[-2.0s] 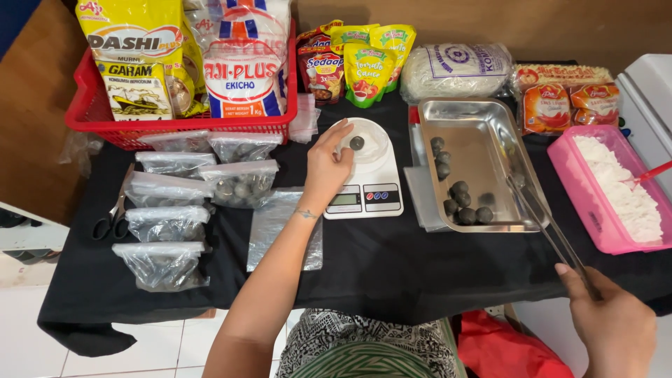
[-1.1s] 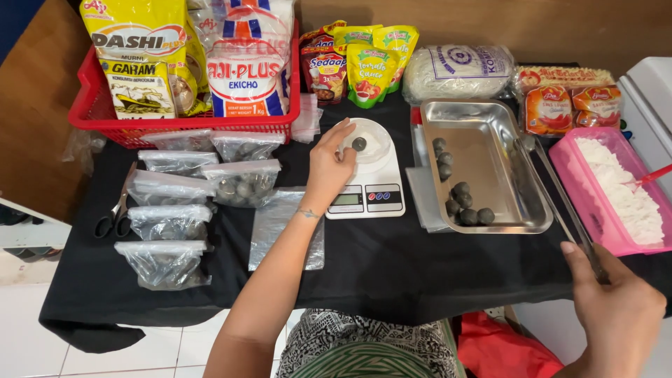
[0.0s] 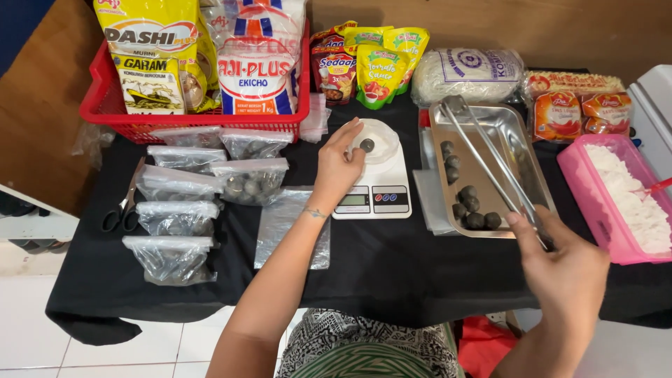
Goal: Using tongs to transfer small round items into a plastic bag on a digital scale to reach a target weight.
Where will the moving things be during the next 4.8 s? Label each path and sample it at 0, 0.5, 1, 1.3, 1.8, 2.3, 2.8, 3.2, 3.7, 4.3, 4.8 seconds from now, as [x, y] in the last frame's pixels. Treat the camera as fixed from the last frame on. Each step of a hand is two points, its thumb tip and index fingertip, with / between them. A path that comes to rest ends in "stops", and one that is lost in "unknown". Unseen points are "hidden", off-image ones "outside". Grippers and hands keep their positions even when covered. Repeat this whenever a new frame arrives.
metal tongs: [498, 173] [445, 172] [421, 178] [415, 180] [410, 182] [407, 181] [409, 180] [408, 180] [407, 181] [409, 182] [422, 189]
dark round ball: [454, 106] [398, 115] [376, 130] [371, 134] [365, 140] [364, 141] [368, 141] stops
right hand: [516, 217]/[540, 211] [466, 216]/[483, 205] [446, 217]/[463, 211] [433, 217]/[451, 208] [425, 212]/[444, 208] [422, 209]/[442, 204] [424, 211]/[445, 201] [421, 213]/[444, 201] [420, 214]/[443, 202] [419, 213]/[444, 204] [438, 222]/[456, 212]

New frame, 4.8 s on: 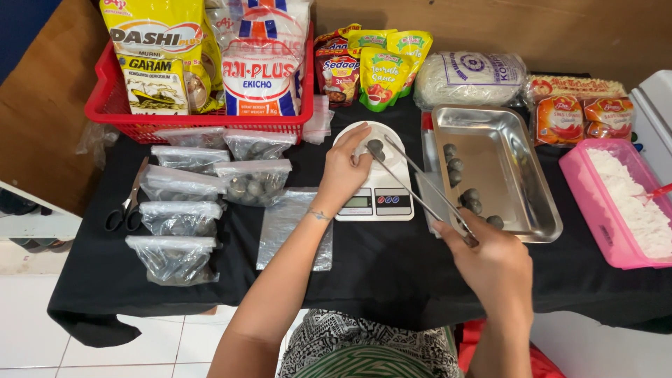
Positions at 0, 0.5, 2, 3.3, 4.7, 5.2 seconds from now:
metal tongs: [424, 192] [490, 185] [489, 193] [491, 184] [505, 163] [476, 169]
dark round ball: [450, 149] [450, 149] [450, 149] [454, 144] [455, 99] [421, 108]
right hand: [440, 225]/[458, 215] [509, 233]/[532, 227] [501, 218]/[518, 220] [501, 204]/[515, 209] [522, 201]/[548, 193] [496, 208]/[518, 201]

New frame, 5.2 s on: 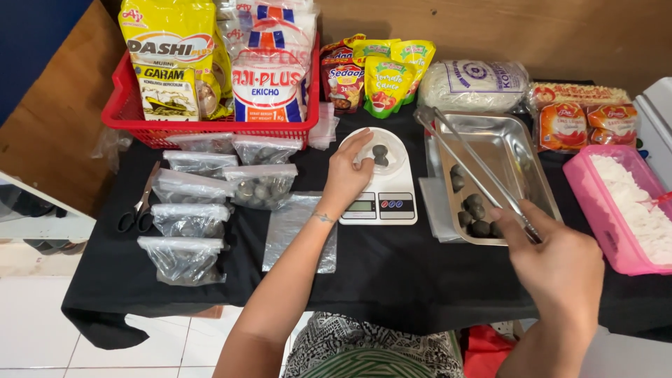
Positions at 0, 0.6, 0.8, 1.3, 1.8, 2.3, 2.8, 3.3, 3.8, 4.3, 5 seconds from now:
metal tongs: [479, 173] [438, 186] [433, 188] [425, 189] [420, 190] [417, 191] [416, 190] [417, 189] [418, 189] [440, 194] [529, 207]
dark round ball: [424, 114] [386, 135] [382, 139] [378, 147] [374, 149] [372, 150] stops
right hand: [498, 212]/[520, 206] [462, 223]/[480, 210] [457, 223]/[472, 214] [446, 219]/[459, 213] [438, 216]/[451, 214] [433, 218]/[447, 215] [431, 218]/[445, 214] [431, 218]/[447, 211] [434, 219]/[450, 212] [457, 227]/[471, 220] [541, 242]/[560, 241]

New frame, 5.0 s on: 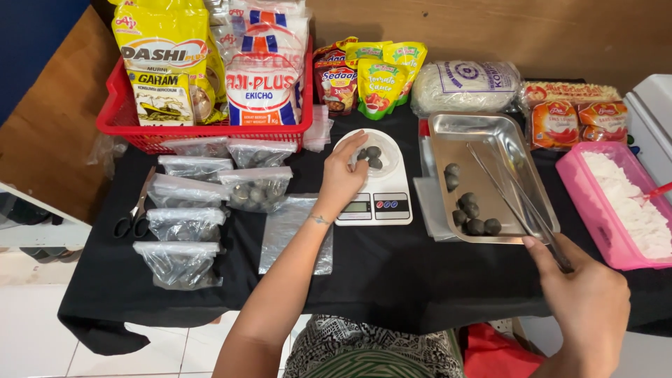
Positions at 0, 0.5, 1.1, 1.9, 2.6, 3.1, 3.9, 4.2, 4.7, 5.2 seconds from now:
metal tongs: [521, 205] [509, 212] [490, 209] [499, 202] [530, 187] [519, 186] [437, 198] [422, 201] [424, 197] [425, 194]
dark round ball: [453, 170] [453, 170] [453, 171] [461, 158] [494, 122] [476, 119] [387, 145] [374, 153] [383, 151] [389, 145]
right hand: [533, 240]/[552, 238] [517, 237]/[532, 240] [503, 232]/[511, 245] [509, 227]/[524, 233] [541, 228]/[561, 231] [531, 228]/[555, 229] [456, 233]/[471, 229] [442, 233]/[456, 226] [442, 232]/[458, 223] [439, 231]/[460, 221]

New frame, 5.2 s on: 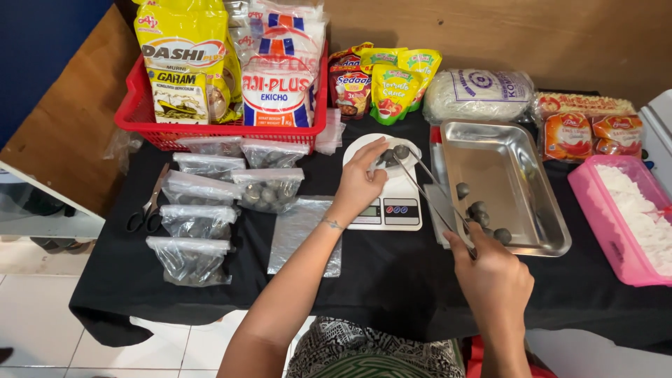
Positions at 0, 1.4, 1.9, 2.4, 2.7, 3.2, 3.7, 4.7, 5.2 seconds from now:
metal tongs: [436, 202] [439, 208] [510, 182] [572, 191] [569, 195] [595, 185] [595, 187] [522, 237] [509, 229]
right hand: [449, 238]/[470, 230] [454, 251]/[473, 236] [514, 240]/[520, 245] [523, 232]/[536, 245] [520, 234]/[531, 245] [559, 241]/[563, 235] [563, 248]/[570, 240] [530, 267]/[543, 268] [525, 256]/[536, 250]

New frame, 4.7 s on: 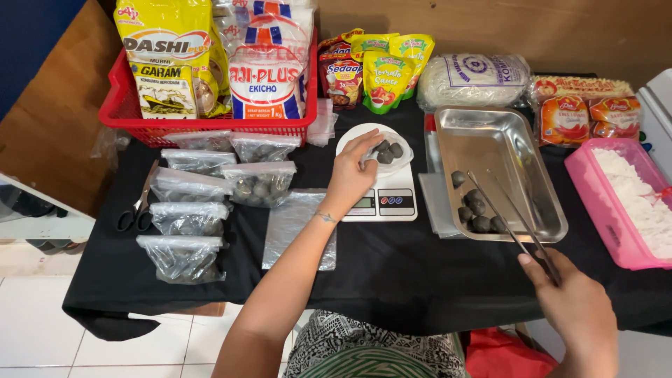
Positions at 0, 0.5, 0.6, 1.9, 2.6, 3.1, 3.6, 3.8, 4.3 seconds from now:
metal tongs: [517, 224] [503, 216] [503, 216] [505, 197] [434, 195] [424, 198] [423, 199] [427, 200] [435, 197]
dark round ball: [458, 178] [458, 178] [457, 178] [454, 138] [385, 148] [376, 155] [377, 156] [382, 156] [382, 157]
right hand: [525, 254]/[538, 254] [519, 243]/[531, 237] [519, 242]/[531, 238] [520, 229]/[542, 221] [458, 228]/[469, 214] [441, 225]/[451, 211] [439, 224]/[451, 209] [448, 225]/[457, 209] [455, 226]/[468, 214]

